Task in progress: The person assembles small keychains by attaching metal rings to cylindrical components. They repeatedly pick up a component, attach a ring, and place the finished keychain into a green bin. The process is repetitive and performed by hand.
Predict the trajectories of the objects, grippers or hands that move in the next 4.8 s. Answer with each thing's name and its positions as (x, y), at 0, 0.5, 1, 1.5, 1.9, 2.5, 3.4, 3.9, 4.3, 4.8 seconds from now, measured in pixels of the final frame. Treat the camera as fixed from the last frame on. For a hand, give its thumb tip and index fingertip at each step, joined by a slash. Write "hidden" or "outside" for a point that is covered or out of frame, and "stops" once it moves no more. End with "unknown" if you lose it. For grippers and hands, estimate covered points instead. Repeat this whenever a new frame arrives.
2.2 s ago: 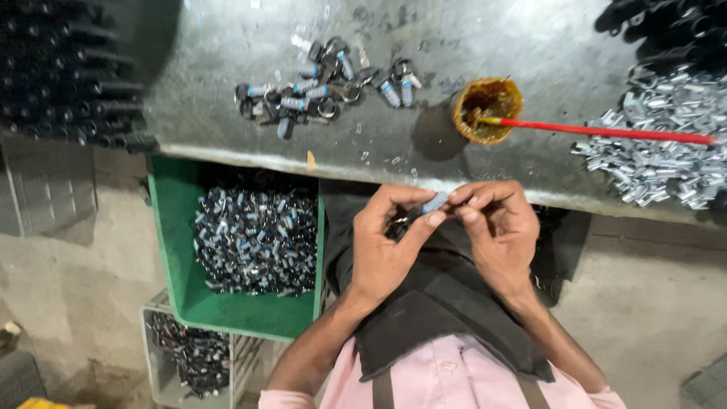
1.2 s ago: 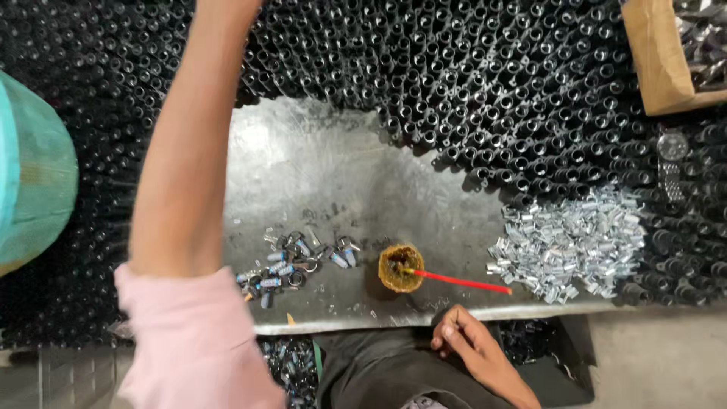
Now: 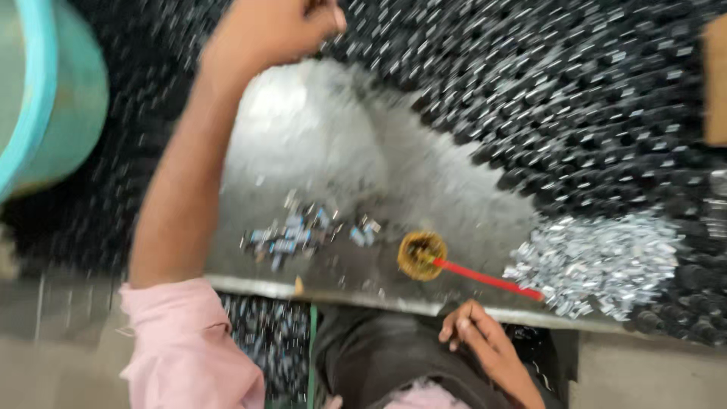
red-handled brush: (484, 278) (484, 278) (484, 278) (484, 278) (484, 278) (484, 278) (484, 278) (487, 294) (504, 318) (475, 290)
lock cylinder with keys: (357, 234) (356, 253) (356, 273) (382, 362) (360, 350) (391, 340) (396, 355) (397, 303) (401, 296) hidden
right hand: (461, 324)/(455, 334) (425, 359)/(429, 364) (421, 368)/(421, 364) (402, 364)/(405, 358) (401, 363)/(408, 357) (393, 354)/(399, 348) (412, 357)/(428, 324) (469, 293)/(473, 286) (492, 312)/(493, 306) (419, 345)/(415, 319)

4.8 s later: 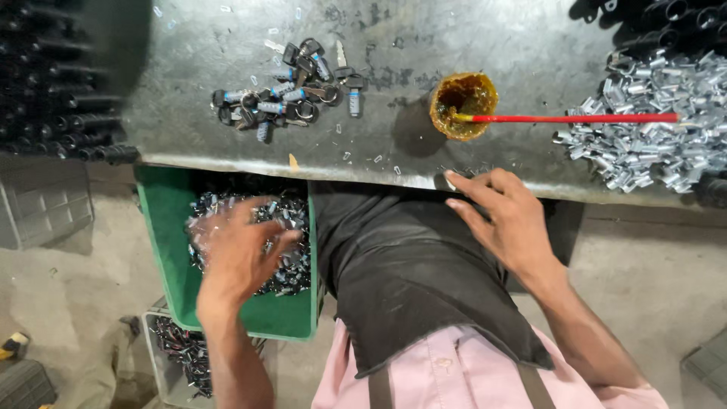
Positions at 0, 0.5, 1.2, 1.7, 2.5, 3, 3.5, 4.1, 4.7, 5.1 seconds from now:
red-handled brush: (566, 118) (566, 118) (566, 118) (566, 118) (566, 118) (566, 118) (566, 118) (566, 118) (566, 118) (596, 138)
lock cylinder with keys: (354, 98) (358, 106) (408, 198) (418, 180) (430, 192) (403, 156) (363, 174) (414, 197) (416, 200) (430, 151)
left hand: (313, 229)/(313, 225) (357, 115)/(341, 103) (424, 196)/(418, 197) (425, 186)/(432, 164) (424, 199)/(439, 185) (401, 168)/(411, 153) (362, 180)/(367, 164) (405, 206)/(413, 192) (407, 206)/(416, 188) (416, 155)/(425, 148)
right hand: (453, 205)/(453, 174) (452, 202)/(451, 192) (438, 207)/(444, 198) (446, 189)/(454, 184) (443, 200)/(453, 193) (461, 179)/(458, 167) (413, 192)/(423, 159) (422, 208)/(430, 201) (507, 156)/(535, 121) (556, 125)/(566, 111)

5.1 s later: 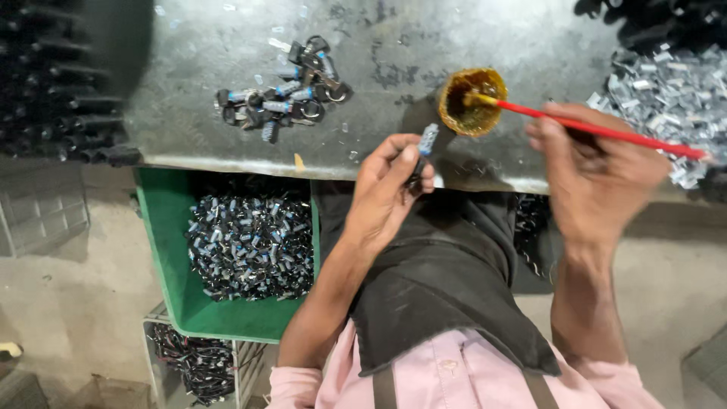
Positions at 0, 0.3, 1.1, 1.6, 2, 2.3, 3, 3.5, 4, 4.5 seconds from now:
red-handled brush: (588, 127) (594, 145) (578, 105) (578, 105) (578, 105) (578, 105) (578, 105) (578, 105) (597, 120) (583, 120)
lock cylinder with keys: hidden hidden hidden (372, 99) (373, 145) (408, 193) (418, 193) (419, 207) (430, 160) (427, 151)
bunch of keyed lock cylinders: (282, 95) (282, 95) (277, 93) (254, 114) stops
left hand: (410, 152)/(420, 144) (408, 144)/(423, 142) (309, 105)/(288, 80) (349, 95)/(368, 77) (378, 152)/(379, 129) (403, 200)/(410, 183) (408, 202)/(420, 187) (406, 210)/(421, 194) (418, 168)/(424, 155) (407, 155)/(421, 144)
right hand: (549, 116)/(558, 102) (565, 143)/(566, 135) (424, 198)/(421, 177) (448, 204)/(459, 210) (445, 206)/(451, 200) (423, 203)/(431, 196) (431, 204)/(438, 196) (461, 194)/(488, 149) (564, 111)/(567, 101) (552, 120)/(548, 114)

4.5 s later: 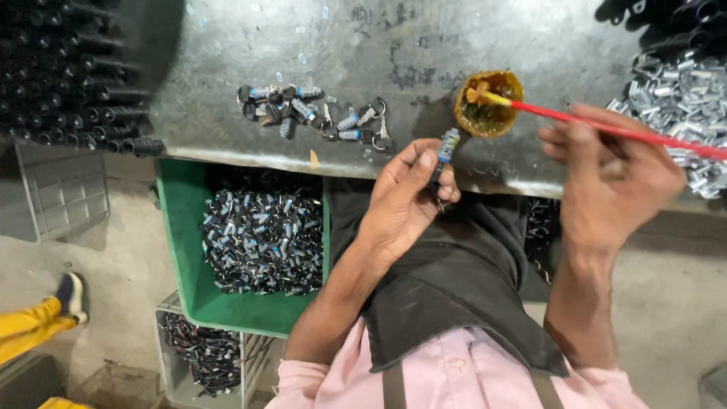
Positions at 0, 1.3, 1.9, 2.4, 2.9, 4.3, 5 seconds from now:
red-handled brush: (602, 127) (566, 133) (566, 133) (601, 135) (600, 156) (563, 92) (563, 92)
lock cylinder with keys: (354, 135) (425, 206) (439, 208) (439, 171) (438, 147) hidden hidden
bunch of keyed lock cylinders: (279, 107) (279, 107) (279, 107) (279, 107) (279, 107) (291, 108) (324, 93)
left hand: (425, 156)/(440, 146) (418, 205)/(431, 193) (428, 209)/(443, 200) (424, 178)/(430, 165) (424, 150)/(440, 143) (223, 93)/(223, 85) (277, 94)/(267, 80)
right hand: (571, 127)/(567, 121) (450, 209)/(458, 202) (451, 217)/(469, 200) (592, 125)/(596, 118) (619, 156)/(613, 154) (484, 204)/(489, 206) (423, 218)/(424, 207)

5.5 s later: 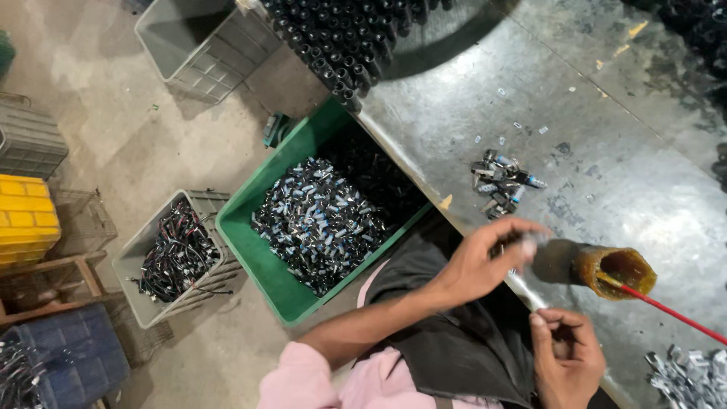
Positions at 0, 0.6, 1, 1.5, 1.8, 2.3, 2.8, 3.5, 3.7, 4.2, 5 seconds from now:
red-handled brush: (668, 309) (668, 309) (668, 309) outside outside (721, 342) stops
lock cylinder with keys: (525, 244) (561, 290) (571, 300) (600, 280) (600, 276) hidden hidden hidden hidden hidden hidden
lock cylinder with keys: hidden hidden hidden hidden hidden hidden hidden (552, 294) (555, 294) (570, 269) (387, 17)
left hand: (527, 243)/(535, 231) (546, 291)/(559, 287) (562, 297)/(574, 292) (589, 271)/(596, 272) (588, 268)/(597, 271) (442, 258)/(450, 251) (562, 177)/(571, 161) (575, 314)/(571, 308) (577, 316)/(580, 319) (566, 283)/(569, 265) outside
right hand: (537, 316)/(546, 313) (565, 307)/(578, 307) (638, 330)/(686, 321) outside outside (589, 340)/(602, 319) (566, 331)/(575, 314) (588, 324)/(595, 322) (586, 326)/(593, 327) (588, 320)/(596, 320) (541, 310)/(546, 302)

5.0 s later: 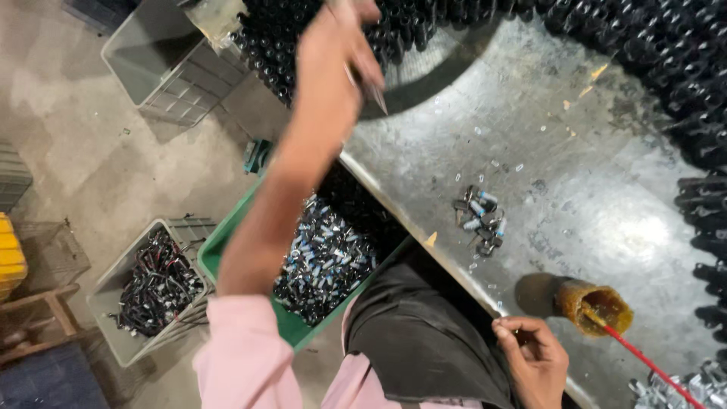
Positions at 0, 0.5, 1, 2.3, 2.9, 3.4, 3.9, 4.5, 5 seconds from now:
red-handled brush: (647, 362) (647, 362) (647, 362) (647, 362) (647, 362) (647, 362) (647, 362) (678, 357) (687, 403)
lock cylinder with keys: (354, 62) (494, 308) (494, 308) (526, 312) (530, 319) (529, 321) (536, 311) (547, 303) (541, 291)
left hand: (355, 30)/(366, 33) (523, 330)/(521, 327) (503, 323)/(501, 323) (516, 317)/(532, 310) (519, 319)/(537, 317) (517, 321)/(538, 319) (521, 318)/(533, 310) (533, 303)/(539, 300) (529, 284)/(536, 286)
right hand: (505, 332)/(510, 325) (526, 339)/(537, 340) (511, 338)/(518, 333) (533, 331)/(543, 332) (533, 336)/(544, 336) (533, 339)/(544, 339) (621, 369)/(655, 369) (654, 343)/(676, 339) (692, 396)/(683, 391)

